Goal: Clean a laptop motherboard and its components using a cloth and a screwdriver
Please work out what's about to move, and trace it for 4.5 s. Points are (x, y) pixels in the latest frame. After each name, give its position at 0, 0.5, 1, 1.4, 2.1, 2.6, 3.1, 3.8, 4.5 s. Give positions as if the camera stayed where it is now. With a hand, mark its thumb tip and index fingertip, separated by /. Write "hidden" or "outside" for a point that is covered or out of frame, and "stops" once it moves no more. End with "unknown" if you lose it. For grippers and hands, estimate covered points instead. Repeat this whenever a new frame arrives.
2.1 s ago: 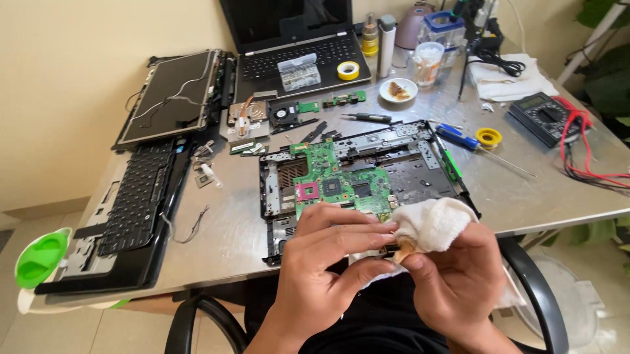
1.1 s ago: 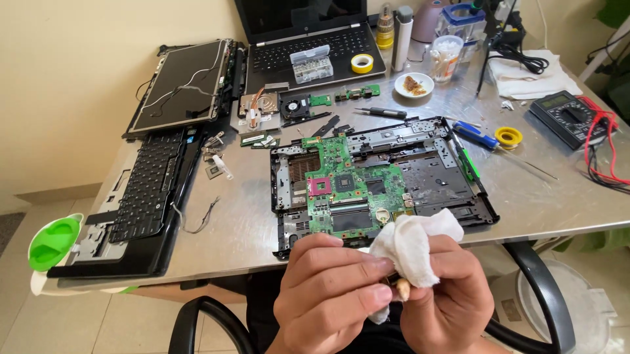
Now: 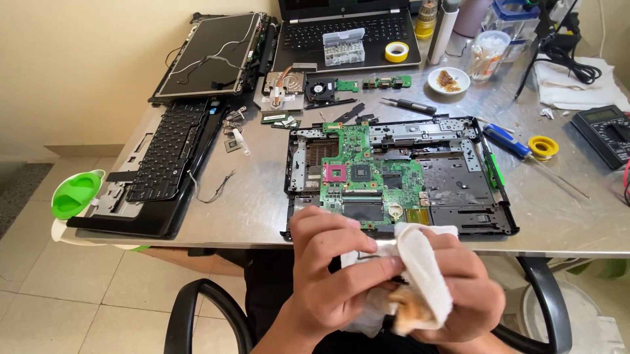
stained white cloth: (411, 275) (416, 261) (425, 255) (402, 242) (385, 246) (418, 246) (409, 249) (388, 243) (371, 248)
small USB port board with grey cable: (386, 262) (415, 246) (409, 247) (378, 242) (357, 241) (386, 230) (415, 236) (382, 228) (361, 231)
left hand: (391, 275)/(399, 259) (402, 266)/(414, 256) (411, 255)/(398, 246) (378, 251)/(367, 238) (347, 238)/(350, 225) (376, 243)/(350, 237) (403, 254)/(365, 238) (376, 243)/(341, 232) (354, 244)/(321, 248)
right hand: (397, 304)/(417, 287) (433, 269)/(447, 258) (429, 250)/(450, 240) (412, 261)/(442, 233) (416, 211)/(431, 197) (452, 234)/(449, 224) (441, 238)/(426, 234) (395, 240)/(399, 229) (374, 241)/(383, 236)

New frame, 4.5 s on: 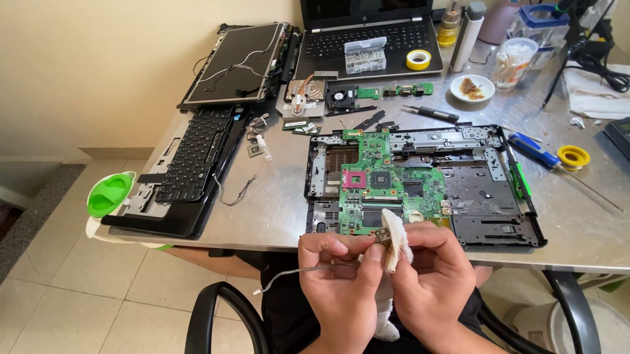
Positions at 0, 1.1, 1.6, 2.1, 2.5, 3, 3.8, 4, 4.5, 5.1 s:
stained white cloth: (392, 254) (454, 226) (495, 122) (524, 51) stops
small USB port board with grey cable: (382, 237) (375, 196) (342, 127) (336, 121) (371, 147) (380, 151) (375, 134) (376, 135) (380, 138) (375, 146)
left hand: (375, 249)/(342, 252) (367, 198)/(362, 174) (339, 113)/(341, 102) (336, 105)/(341, 106) (373, 141)/(375, 133) (381, 139)/(378, 118) (368, 128)/(374, 124) (370, 129)/(373, 125) (377, 131)/(374, 123) (381, 135)/(376, 123)
right hand: (395, 248)/(403, 243) (517, 185)/(515, 180) unknown

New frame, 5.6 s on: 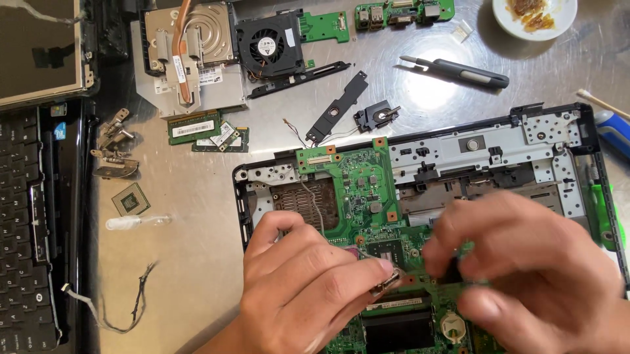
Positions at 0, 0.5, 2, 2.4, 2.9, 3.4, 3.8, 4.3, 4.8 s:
small USB port board with grey cable: (387, 281) (359, 284) (345, 230) (354, 240) (355, 242) stops
dark grey craft knife: (456, 73) (456, 73) (518, 242) (479, 257) (462, 257) (463, 266) (460, 272) (465, 257) (470, 254)
left hand: (391, 276)/(390, 262) (355, 306)/(349, 259) (332, 228)/(334, 218) (345, 228)/(346, 232) (349, 230)/(343, 231) (349, 231)/(348, 231) stops
right hand: (469, 299)/(473, 269) (607, 352)/(532, 295) (539, 270)/(559, 232) (501, 288)/(510, 253) (483, 279)/(488, 253) (500, 294)/(501, 264) (495, 294)/(495, 268) (500, 285)/(501, 256) (509, 289)/(506, 253)

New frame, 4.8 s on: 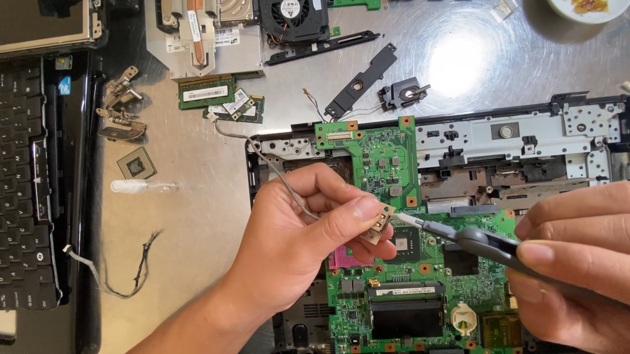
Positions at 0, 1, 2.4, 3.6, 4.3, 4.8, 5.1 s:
small USB port board with grey cable: (378, 223) (378, 222) (382, 223) (358, 197) (359, 201) (379, 220) (382, 214)
dark grey craft knife: (487, 245) (471, 264) (474, 261) (495, 224) (521, 224) (485, 245) (475, 260)
left hand: (370, 208)/(367, 212) (372, 207)/(366, 210) (376, 212)/(373, 210) (340, 190)/(352, 186) (340, 189)/(354, 188) (368, 213)/(365, 202) (376, 220)/(364, 205)
right hand: (529, 283)/(531, 246) (506, 295)/(513, 272) (510, 286)/(517, 260) (537, 249)/(535, 219) (564, 260)/(579, 220) (520, 270)/(523, 244) (512, 287)/(512, 265)

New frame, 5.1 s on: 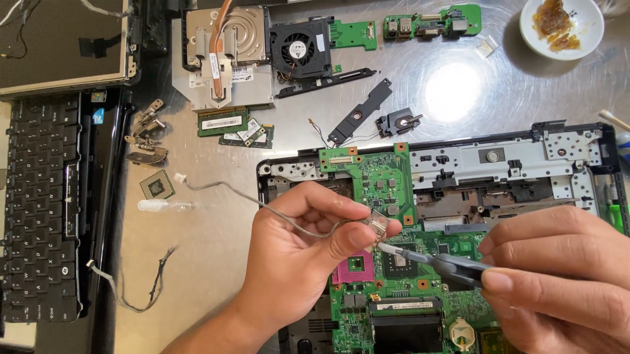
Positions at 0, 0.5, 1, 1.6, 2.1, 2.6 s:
small USB port board with grey cable: (377, 227) (390, 234) (393, 238) (376, 227) (385, 236) (352, 263)
dark grey craft knife: (463, 269) (480, 252) (495, 251) (562, 117) (517, 110) (463, 117)
left hand: (371, 232)/(362, 219) (383, 251)/(371, 223) (383, 250)/(369, 229) (365, 223)/(355, 182) (358, 227)/(378, 207) (348, 239)/(364, 239)
right hand: (496, 294)/(494, 273) (518, 279)/(518, 254) (542, 279)/(543, 250) (597, 134)/(586, 103) (517, 131)/(539, 114) (465, 121)/(474, 87)

